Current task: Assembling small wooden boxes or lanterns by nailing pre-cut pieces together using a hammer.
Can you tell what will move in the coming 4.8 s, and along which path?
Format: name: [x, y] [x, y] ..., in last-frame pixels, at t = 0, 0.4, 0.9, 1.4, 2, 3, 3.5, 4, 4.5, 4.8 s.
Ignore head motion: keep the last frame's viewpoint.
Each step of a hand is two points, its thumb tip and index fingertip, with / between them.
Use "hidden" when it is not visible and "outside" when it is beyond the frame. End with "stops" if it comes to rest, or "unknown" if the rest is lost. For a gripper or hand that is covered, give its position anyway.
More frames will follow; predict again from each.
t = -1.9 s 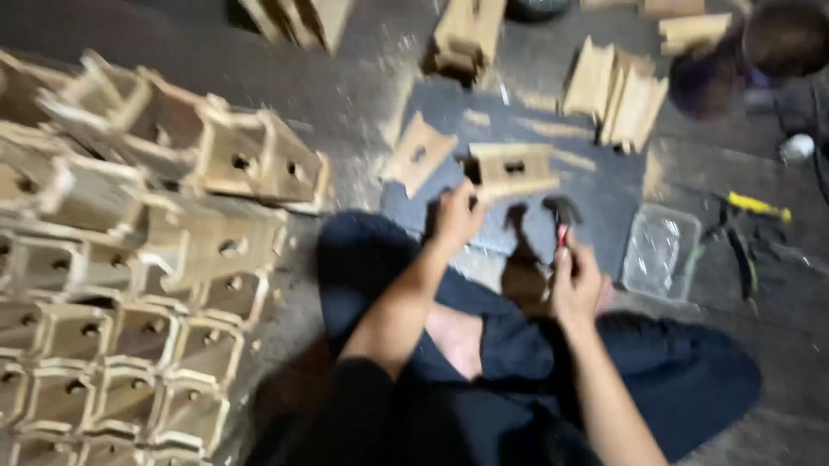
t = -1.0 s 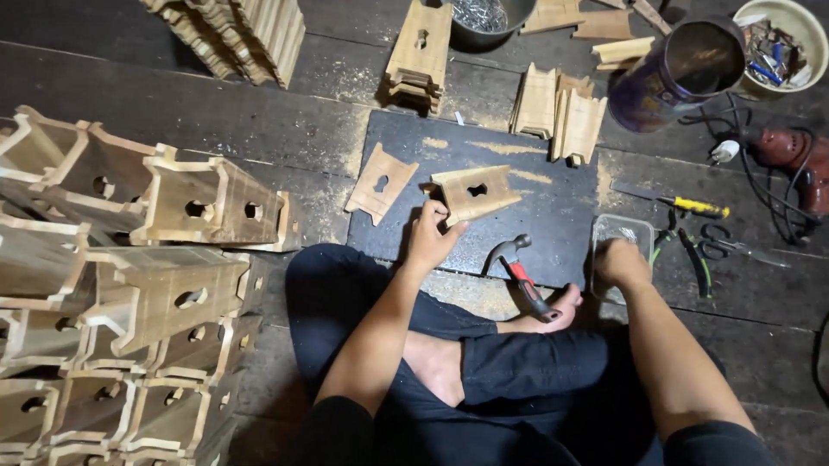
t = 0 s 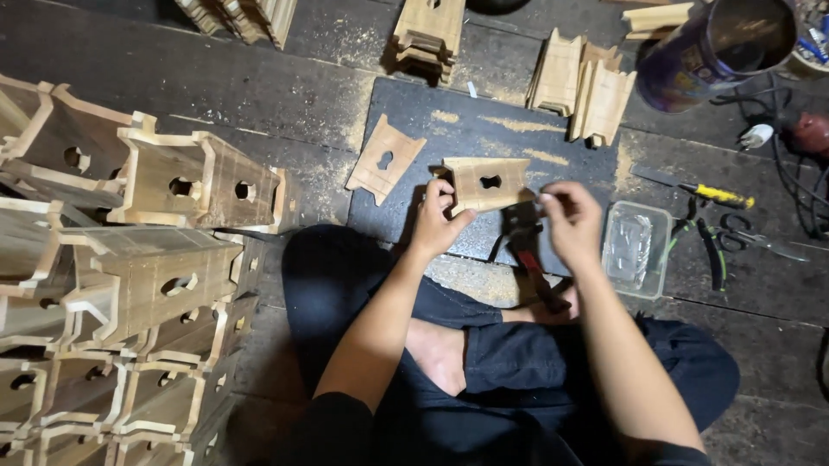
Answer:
claw hammer with red and black handle: [528, 259] [528, 259] [528, 259] hidden hidden [529, 222] [536, 216] [585, 224] [527, 224] [524, 221]
left hand: [472, 211]/[451, 192] [472, 211]/[451, 192] [471, 211]/[451, 192] [471, 212]/[451, 192] [476, 219]/[448, 194] [491, 214]/[498, 172] stops
right hand: [547, 195]/[545, 192] [504, 199]/[506, 197] [504, 196]/[506, 198] [501, 197]/[502, 201] [498, 207]/[500, 199] [530, 246]/[536, 223] [539, 245]/[546, 223] [583, 255]/[597, 223] [527, 249]/[532, 229] [527, 251]/[531, 230]

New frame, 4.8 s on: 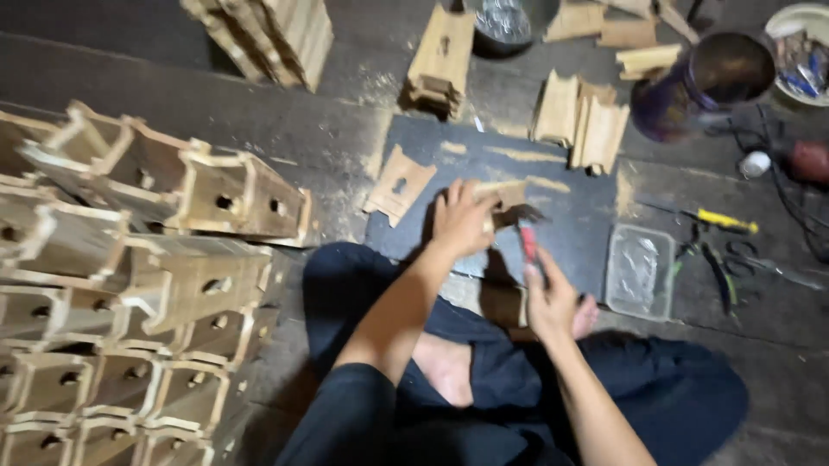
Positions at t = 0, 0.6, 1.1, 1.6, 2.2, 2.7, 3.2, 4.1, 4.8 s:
claw hammer with red and black handle: [527, 241] [585, 237] [583, 245] stops
partly assembled wooden box: [495, 203] [490, 206] [482, 260] [483, 240] [491, 243] [487, 247] [492, 246] [503, 234] [500, 232]
flat wooden panel with keyhole cutout: [399, 185] [399, 185] [399, 185] [405, 181] [448, 178] [489, 237] [490, 236] [498, 224] [497, 225]
left hand: [493, 236]/[500, 197] [479, 250]/[455, 209] [468, 220]/[465, 211] [416, 199]/[398, 168] [422, 179]/[415, 177] [465, 246]/[457, 211] [482, 267]/[501, 216] [492, 257]/[510, 213] [495, 257]/[512, 214]
right hand: [530, 268]/[534, 249] [577, 258]/[591, 240] [514, 287]/[517, 231] [507, 276]/[514, 263] [490, 263]/[526, 214] [490, 283]/[500, 222] [621, 259]/[634, 238] [642, 250]/[641, 247] [530, 245]/[528, 245]

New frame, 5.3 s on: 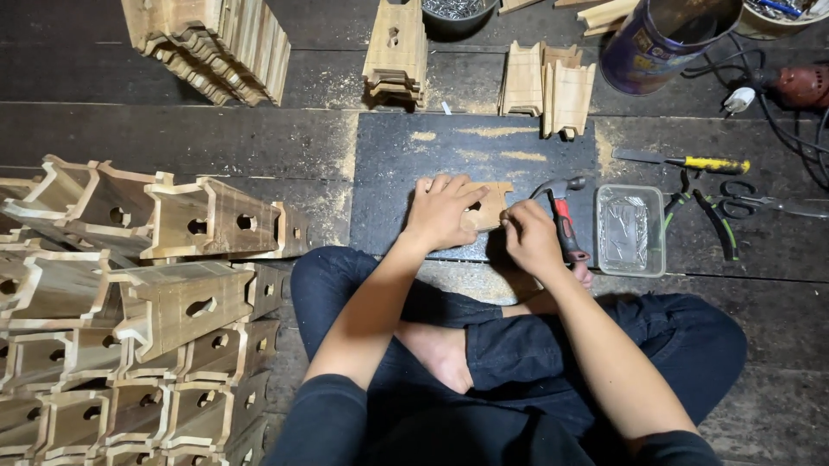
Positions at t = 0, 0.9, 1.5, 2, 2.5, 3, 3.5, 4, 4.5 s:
claw hammer with red and black handle: [561, 211] [561, 211] [561, 211] [561, 211] [573, 197] [532, 234] [548, 240] [528, 236] [531, 241]
right hand: [505, 221]/[505, 223] [505, 220]/[504, 221] [503, 222]/[502, 223] [522, 215]/[522, 207] [564, 213]/[578, 196] [532, 259]/[533, 240] [540, 261]/[547, 248] [526, 255]/[528, 240] [532, 259]/[541, 248]

